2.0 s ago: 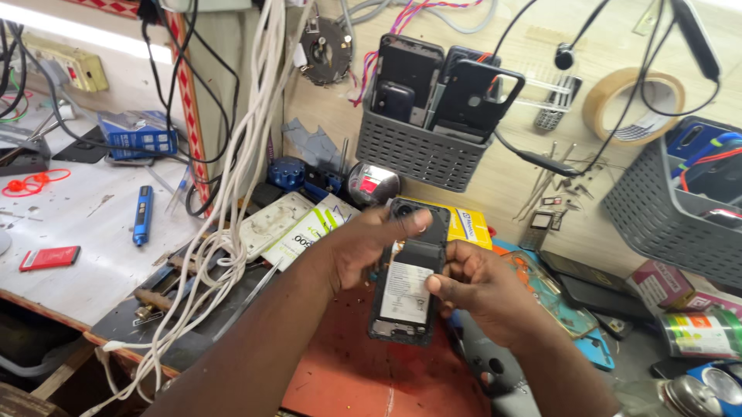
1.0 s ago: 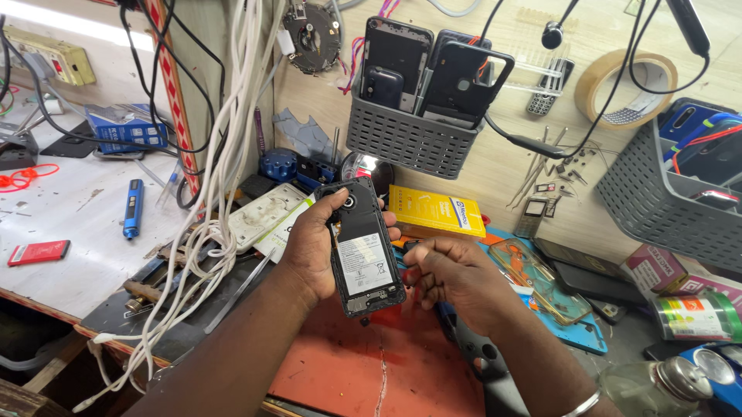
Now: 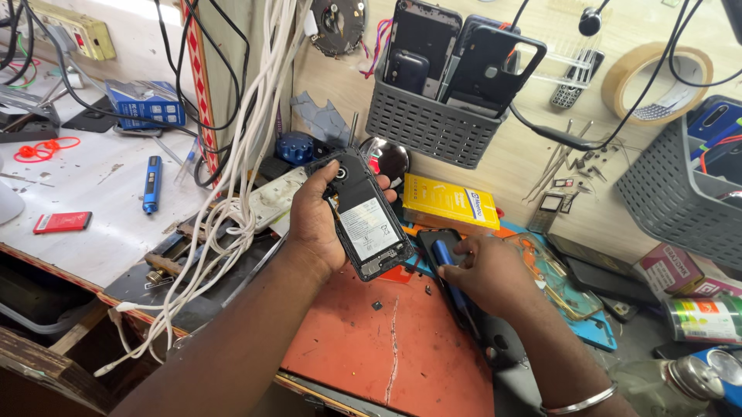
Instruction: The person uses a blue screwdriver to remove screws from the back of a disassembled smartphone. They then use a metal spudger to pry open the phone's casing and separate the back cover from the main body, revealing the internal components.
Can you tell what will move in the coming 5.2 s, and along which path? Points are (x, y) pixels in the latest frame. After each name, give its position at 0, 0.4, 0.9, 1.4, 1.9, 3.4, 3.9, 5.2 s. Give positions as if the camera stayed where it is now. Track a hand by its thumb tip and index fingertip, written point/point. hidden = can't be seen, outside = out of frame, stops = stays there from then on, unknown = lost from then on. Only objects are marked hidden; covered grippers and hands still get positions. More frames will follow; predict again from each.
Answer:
black smartphone with exposed battery: (361, 215) (356, 222) (359, 223) (361, 223) (363, 224) (365, 226) (366, 225) (368, 238)
blue electric screwdriver: (450, 276) (477, 229) (461, 252) (459, 252) (467, 257) (441, 267) (444, 268) (473, 254)
left hand: (332, 164)/(368, 169) (337, 170)/(366, 174) (339, 173)/(367, 178) (344, 173)/(370, 179) (346, 173)/(372, 181) (352, 174)/(375, 182) (350, 174)/(373, 181) (347, 162)/(387, 199)
right hand: (442, 273)/(462, 251) (491, 220)/(481, 213) (446, 261)/(460, 239) (456, 259)/(457, 243) (458, 250)/(449, 240) (432, 278)/(426, 260) (435, 279)/(429, 260) (466, 264)/(462, 245)

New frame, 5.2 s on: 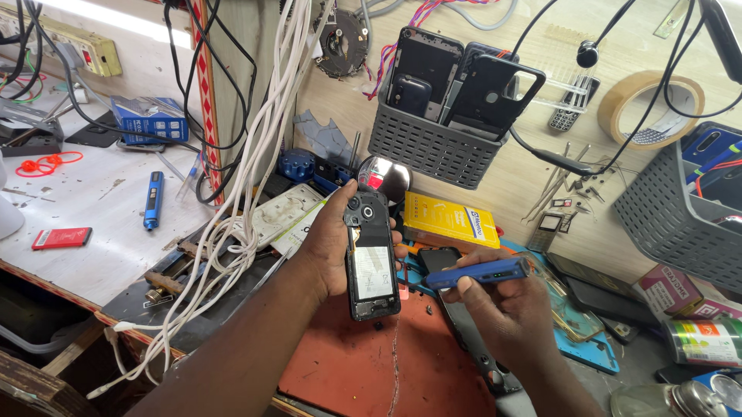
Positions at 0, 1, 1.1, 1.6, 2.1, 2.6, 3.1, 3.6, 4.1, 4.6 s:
black smartphone with exposed battery: (371, 255) (371, 254) (371, 254) (371, 254) (371, 253) (371, 253) (370, 252) (371, 253) (366, 259) (370, 292)
blue electric screwdriver: (475, 273) (455, 284) (457, 283) (447, 288) (444, 289) (446, 287) (445, 288) (445, 291) (468, 278) (453, 283)
left hand: (352, 180)/(390, 217) (349, 181)/(390, 216) (348, 180)/(389, 214) (348, 180)/(390, 217) (348, 179)/(389, 214) (348, 180)/(390, 216) (347, 181)/(388, 215) (347, 181)/(388, 215) (353, 179)/(393, 224) (381, 209)/(409, 257)
right hand: (468, 282)/(464, 263) (447, 294)/(441, 279) (450, 294)/(443, 277) (441, 298)/(434, 282) (438, 301)/(432, 282) (440, 298)/(434, 280) (438, 301)/(432, 283) (437, 302)/(430, 284) (460, 285)/(457, 271) (446, 292)/(441, 280)

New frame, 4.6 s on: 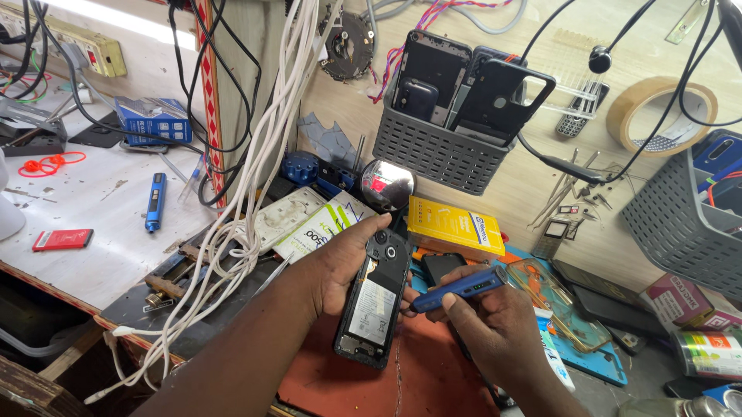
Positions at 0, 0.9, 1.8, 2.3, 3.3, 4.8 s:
black smartphone with exposed battery: (373, 298) (369, 257) (369, 256) (370, 256) (376, 274) (369, 255)
blue electric screwdriver: (458, 290) (450, 298) (444, 300) (447, 301) (465, 283) (454, 304)
left hand: (385, 213)/(414, 262) (342, 180)/(387, 221) (341, 181)/(387, 220) (344, 181)/(387, 221) (369, 190)/(407, 245) (342, 177)/(390, 219)
right hand: (452, 299)/(446, 286) (443, 311)/(433, 294) (436, 314)/(425, 300) (437, 313)/(428, 295) (455, 292)/(453, 277) (442, 315)/(435, 298)

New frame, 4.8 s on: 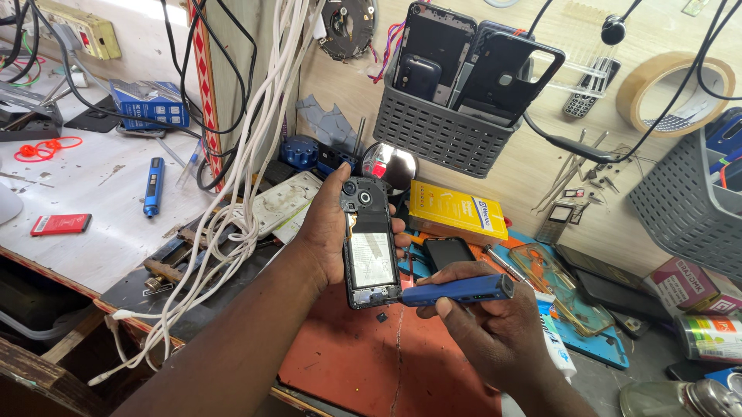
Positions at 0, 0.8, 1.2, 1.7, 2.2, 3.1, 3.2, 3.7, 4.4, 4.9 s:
black smartphone with exposed battery: (370, 242) (369, 241) (369, 242) (369, 241) (370, 240) (372, 258) (370, 252) (369, 248) stops
blue electric screwdriver: (456, 291) (453, 289) (453, 289) (452, 290) (472, 278) (479, 278) (476, 282) (467, 289) stops
left hand: (341, 162)/(391, 205) (338, 164)/(388, 205) (338, 163)/(388, 205) (339, 163)/(389, 204) (341, 163)/(388, 205) (364, 166)/(405, 226) (357, 165)/(403, 221) (349, 160)/(401, 214) (339, 161)/(394, 209) (338, 160)/(393, 209)
right hand: (444, 302)/(437, 285) (441, 300)/(435, 283) (441, 300)/(435, 283) (442, 301)/(436, 282) (460, 287)/(454, 271) (472, 286)/(465, 268) (467, 291)/(461, 273) (462, 299)/(450, 283) (453, 302)/(444, 287) (452, 302)/(444, 286)

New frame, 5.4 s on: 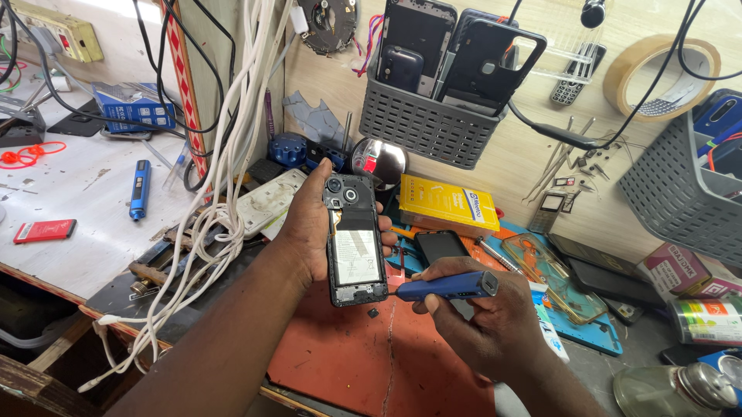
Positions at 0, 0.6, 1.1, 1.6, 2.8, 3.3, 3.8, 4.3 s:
blue electric screwdriver: (445, 286) (442, 273) (438, 273) (443, 272) (453, 264) (408, 287) (389, 291) (408, 282)
left hand: (322, 159)/(379, 202) (317, 159)/(368, 198) (319, 160)/(367, 199) (316, 158)/(366, 197) (321, 157)/(369, 200) (323, 157)/(378, 201) (327, 158)/(380, 202) (321, 155)/(365, 194)
right hand: (434, 297)/(424, 280) (435, 284)/(429, 267) (431, 284)/(424, 271) (434, 283)/(427, 269) (449, 272)/(443, 258) (401, 305)/(407, 260) (388, 310)/(391, 272) (393, 298)/(404, 289)

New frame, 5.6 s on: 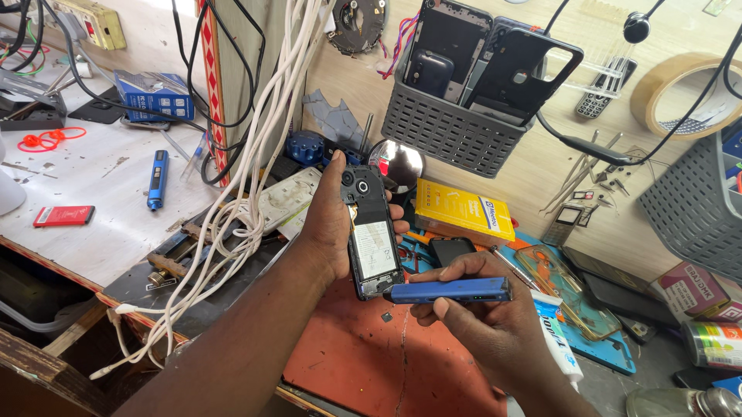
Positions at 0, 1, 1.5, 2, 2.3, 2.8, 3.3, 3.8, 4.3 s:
black smartphone with exposed battery: (371, 232) (370, 229) (370, 229) (369, 229) (375, 244) (380, 271) stops
blue electric screwdriver: (448, 291) (437, 306) (438, 303) (450, 297) (485, 272) (488, 272) (474, 277) (483, 270) (464, 280)
left hand: (335, 151)/(390, 191) (334, 152)/(388, 187) (335, 153)/(385, 188) (334, 153)/(384, 188) (354, 156)/(403, 210) (396, 182)/(424, 244) (396, 177)/(424, 250) (393, 175)/(422, 242) (398, 177)/(421, 253)
right hand: (442, 303)/(444, 281) (427, 320)/(424, 298) (428, 316)/(427, 294) (442, 308)/(441, 287) (475, 280)/(481, 262) (478, 280)/(483, 260) (463, 287)/(465, 269) (476, 276)/(482, 248) (449, 290)/(460, 271)

